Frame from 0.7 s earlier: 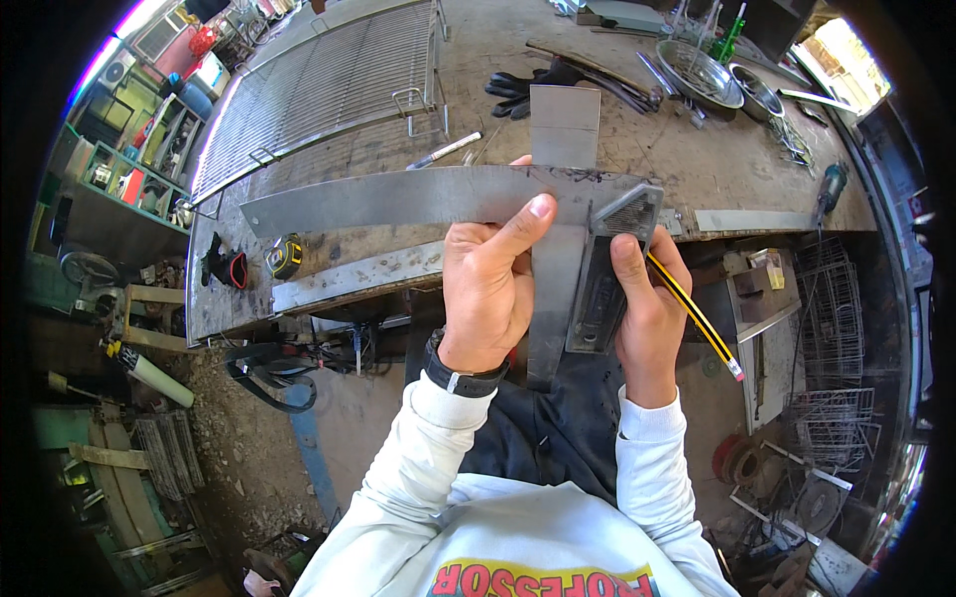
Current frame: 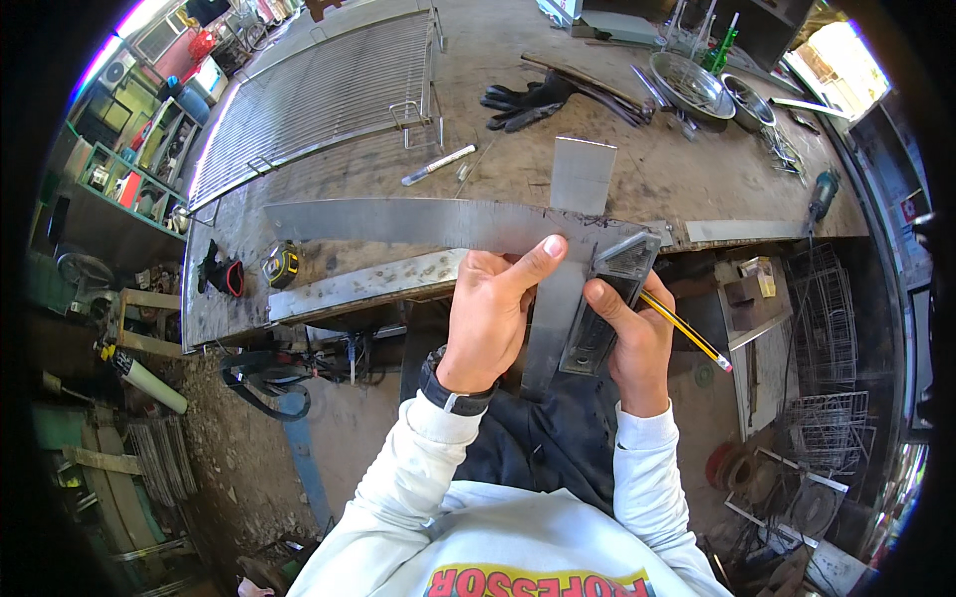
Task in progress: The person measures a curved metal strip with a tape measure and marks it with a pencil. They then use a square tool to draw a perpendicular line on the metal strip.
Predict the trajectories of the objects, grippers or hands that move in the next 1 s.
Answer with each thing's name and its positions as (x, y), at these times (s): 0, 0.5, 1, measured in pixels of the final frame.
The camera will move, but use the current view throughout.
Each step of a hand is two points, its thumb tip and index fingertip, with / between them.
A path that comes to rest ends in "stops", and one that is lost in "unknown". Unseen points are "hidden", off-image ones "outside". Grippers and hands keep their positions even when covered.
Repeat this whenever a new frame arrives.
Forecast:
left hand: (550, 234)/(557, 234) (558, 236)/(569, 257) (556, 230)/(575, 251)

